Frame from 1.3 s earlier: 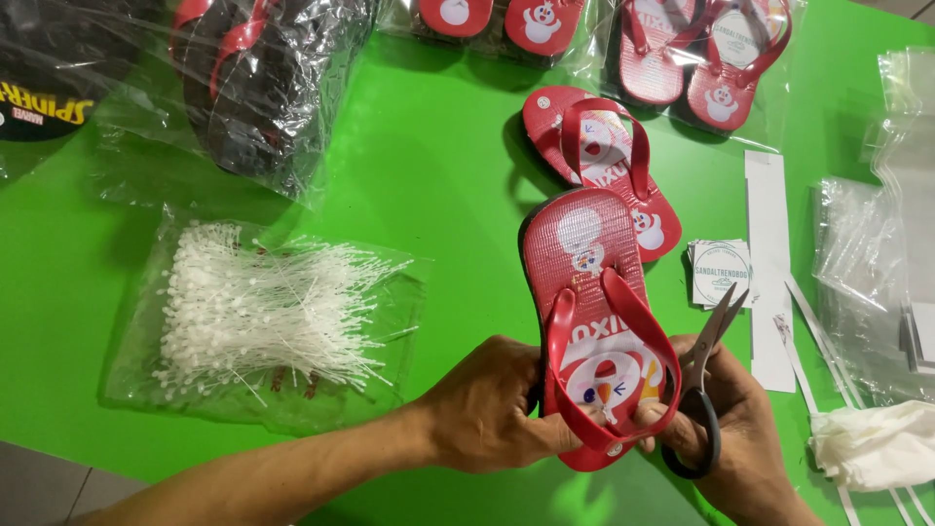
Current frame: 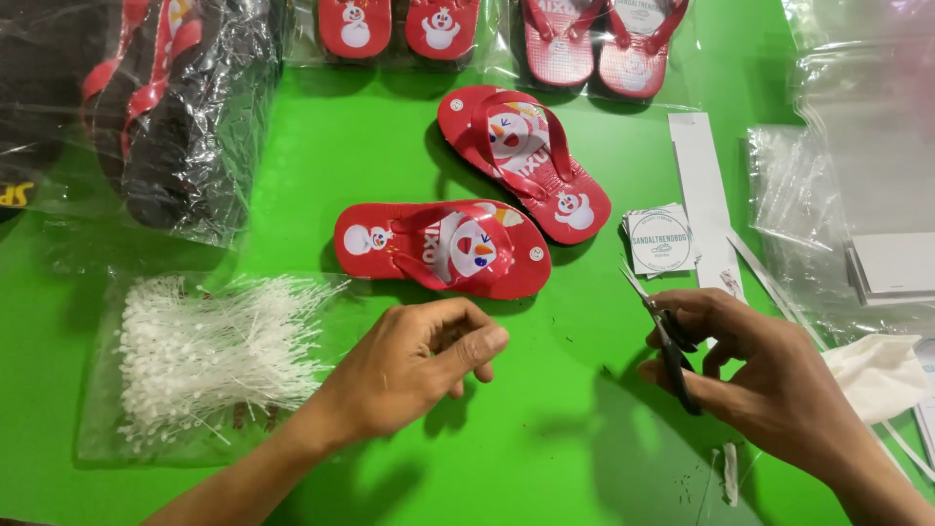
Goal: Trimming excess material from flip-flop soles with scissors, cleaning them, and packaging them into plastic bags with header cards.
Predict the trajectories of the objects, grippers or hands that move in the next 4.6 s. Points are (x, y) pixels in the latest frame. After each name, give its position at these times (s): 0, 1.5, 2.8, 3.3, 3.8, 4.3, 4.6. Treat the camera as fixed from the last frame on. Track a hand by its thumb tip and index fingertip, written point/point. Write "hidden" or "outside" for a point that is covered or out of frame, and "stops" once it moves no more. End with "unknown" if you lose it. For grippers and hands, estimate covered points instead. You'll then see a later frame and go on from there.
red snowman flip-flop (left foot): (443, 250) (402, 206) (411, 202) (414, 205) (437, 217) stops
black-handled scissors: (662, 332) (684, 345) (669, 334) stops
crumpled white tissue: (874, 377) (874, 377) hidden (384, 178) (406, 210) (457, 293) (450, 266)
left hand: (506, 336)/(495, 359) (422, 182)/(360, 140) (414, 283)/(346, 134) (448, 285)/(368, 123) (467, 301)/(384, 139) stops
right hand: (650, 380)/(646, 307) (707, 379)/(685, 303) unknown

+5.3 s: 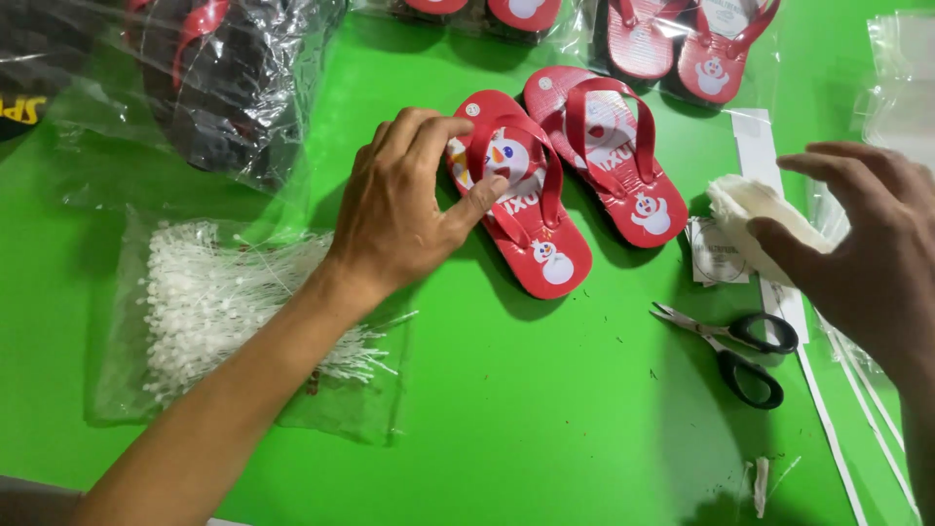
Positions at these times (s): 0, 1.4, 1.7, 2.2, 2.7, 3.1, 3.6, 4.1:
red snowman flip-flop (left foot): (519, 194) (529, 219) (529, 219) (529, 219) (529, 219) (526, 201) stops
red snowman flip-flop (right foot): (605, 156) (605, 156) (631, 164) (625, 166) (627, 166) (607, 160) stops
crumpled white tissue: (760, 224) (758, 176) (737, 168) (636, 158) (682, 185) (620, 207) (588, 192) (481, 108)
left hand: (504, 184)/(467, 129) (548, 165)/(588, 101) (614, 168)/(631, 134) (602, 179)/(661, 83) (609, 184)/(646, 91) (470, 127)/(507, 80) (492, 192)/(475, 102) (492, 197)/(461, 114)
right hand: (767, 230)/(789, 171) (771, 244)/(802, 166) (721, 203)/(750, 132) (653, 178)/(655, 146) (692, 211)/(674, 185) (634, 225)/(610, 195) (611, 216)/(580, 186) (506, 81)/(523, 104)

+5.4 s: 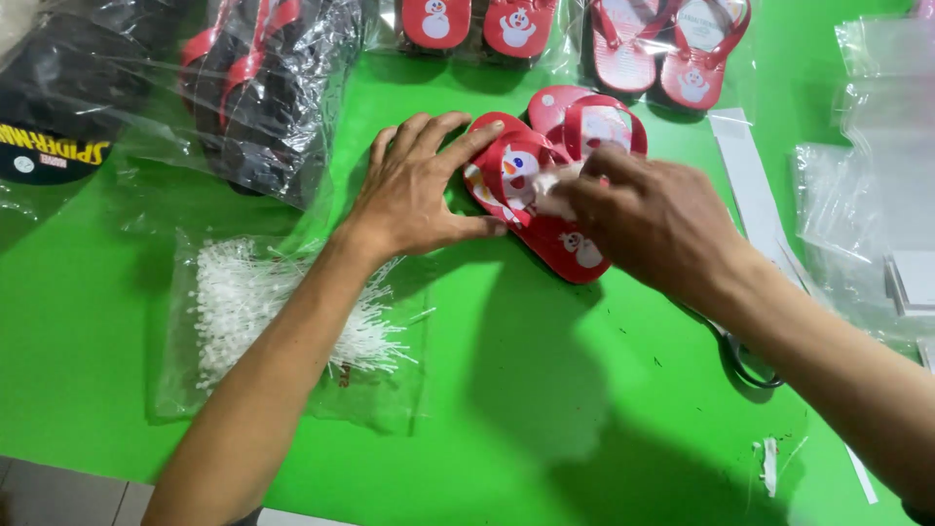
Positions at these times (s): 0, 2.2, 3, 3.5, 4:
red snowman flip-flop (left foot): (533, 197) (498, 175) stops
thin white plastic loop tag pin: hidden hidden (438, 349) (494, 356) (545, 310)
left hand: (507, 235)/(497, 123) (385, 234)/(395, 209) (343, 231)/(364, 226) (348, 232)/(361, 228) (362, 239)/(364, 227)
right hand: (573, 204)/(558, 185) (761, 336)/(750, 305) (451, 356)/(458, 354) (518, 362)/(521, 356) (597, 314)/(598, 306)

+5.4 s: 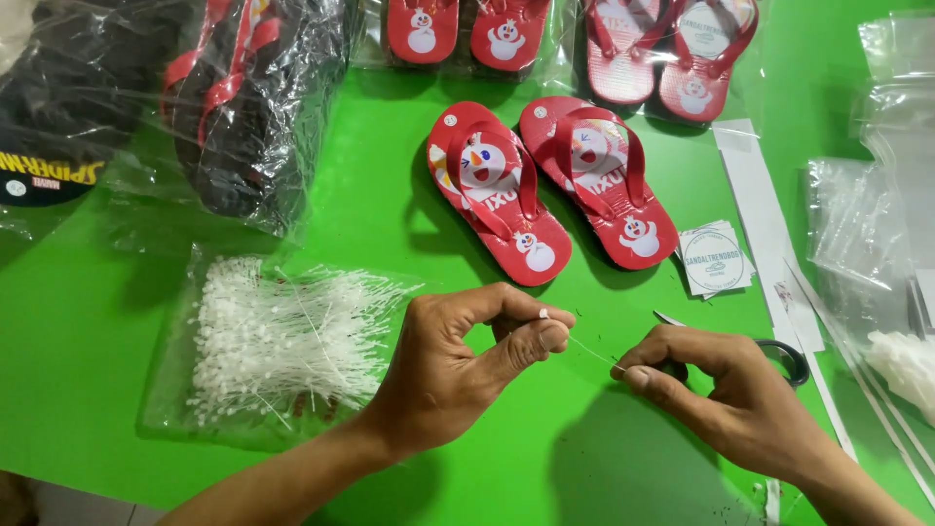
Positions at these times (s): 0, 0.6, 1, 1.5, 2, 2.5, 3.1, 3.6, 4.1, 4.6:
black-handled scissors: (745, 355) (739, 361) (733, 362) (659, 385) (636, 404) (633, 408) (635, 400) (633, 406) stops
thin white plastic loop tag pin: (584, 346) (527, 339) (537, 348) (553, 357) (557, 374) (556, 376) (555, 353) (560, 359) (567, 364) (567, 367)
left hand: (562, 335)/(562, 328) (537, 333)/(525, 356) (547, 350)/(538, 369) (552, 366)/(539, 388) (554, 377)/(536, 395) (555, 381)/(535, 396) (557, 358)/(550, 353) (559, 362)/(554, 357) (562, 364)/(556, 362) (563, 369)/(559, 366)
right hand: (629, 379)/(618, 384) (768, 390)/(760, 341) (759, 406)/(736, 335) (671, 413)/(672, 359) (645, 433)/(646, 383) (645, 433)/(641, 386) (647, 423)/(644, 381) (639, 433)/(641, 388) stops

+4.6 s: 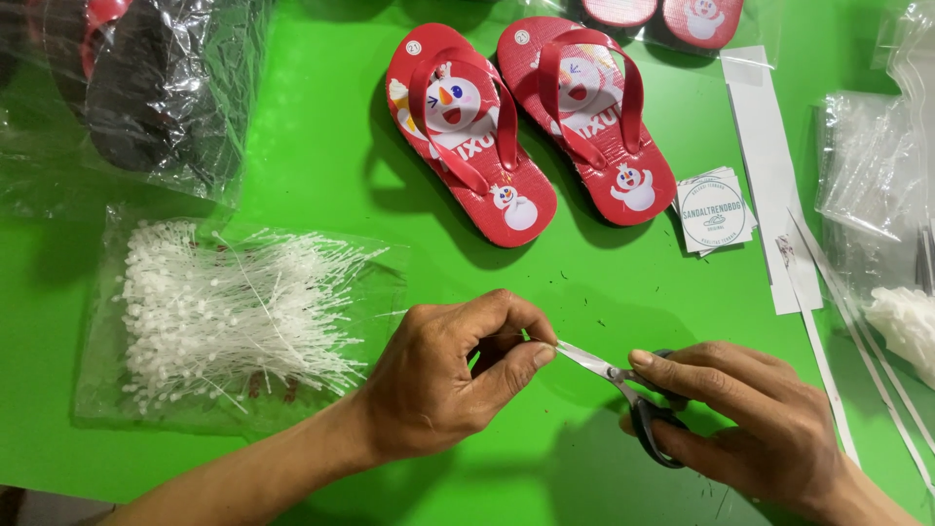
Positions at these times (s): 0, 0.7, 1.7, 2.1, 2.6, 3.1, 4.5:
black-handled scissors: (627, 387) (632, 390) (606, 416) (610, 410) (626, 397) (628, 397) (642, 379)
left hand: (547, 349)/(543, 345) (546, 356)/(545, 351) (542, 356)/(507, 390) (547, 360)/(525, 372) (544, 355)/(544, 349) (546, 357)/(541, 350) (544, 346)/(531, 352)
right hand: (631, 416)/(634, 361) (645, 409)/(640, 361) (602, 449)/(609, 392) (608, 449)/(614, 389) (627, 431)/(632, 371) (637, 423)/(632, 373) (635, 419)/(645, 361)

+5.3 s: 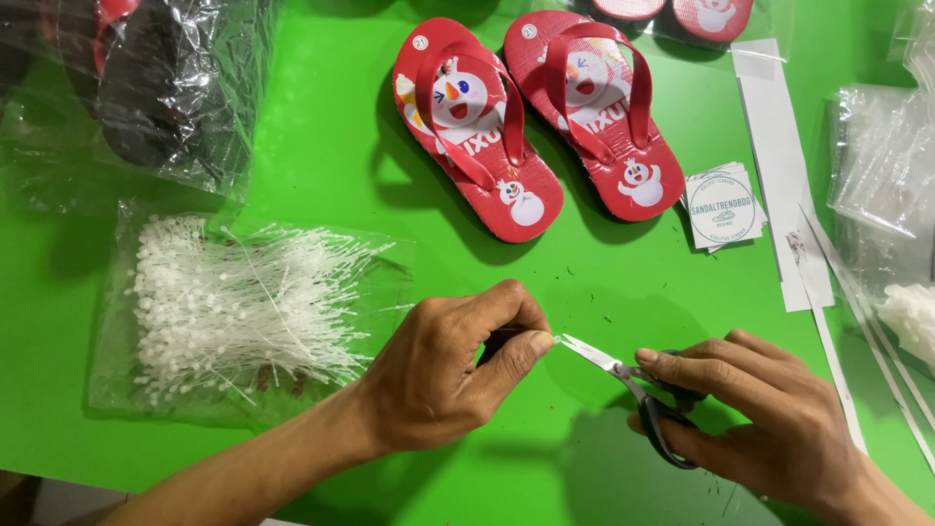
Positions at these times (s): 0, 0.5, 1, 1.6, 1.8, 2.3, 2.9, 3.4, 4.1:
red snowman flip-flop (left foot): (476, 130) (476, 130) (476, 130) (476, 130) (476, 130) (476, 130) (476, 130) (507, 156) (514, 161)
black-handled scissors: (634, 383) (633, 387) (691, 315) (701, 324) stops
thin white plastic loop tag pin: (555, 339) (551, 338) (533, 304) (441, 224) (506, 275) (604, 196) (689, 122) (604, 108) (568, 97)
left hand: (545, 336)/(530, 344) (542, 331)/(527, 345) (520, 299)/(512, 314) (434, 228)/(441, 247) (514, 299)/(513, 308) (520, 275)/(507, 223) (502, 144)/(481, 55) (490, 122)/(479, 127) (524, 107)/(524, 102)
right hand: (636, 413)/(640, 358) (651, 428)/(637, 364) (717, 362)/(698, 286) (578, 373)/(564, 333) (522, 336)/(505, 279) (689, 200)/(694, 191) (721, 120)/(722, 114) (653, 109)/(653, 101) (599, 101)/(599, 89)

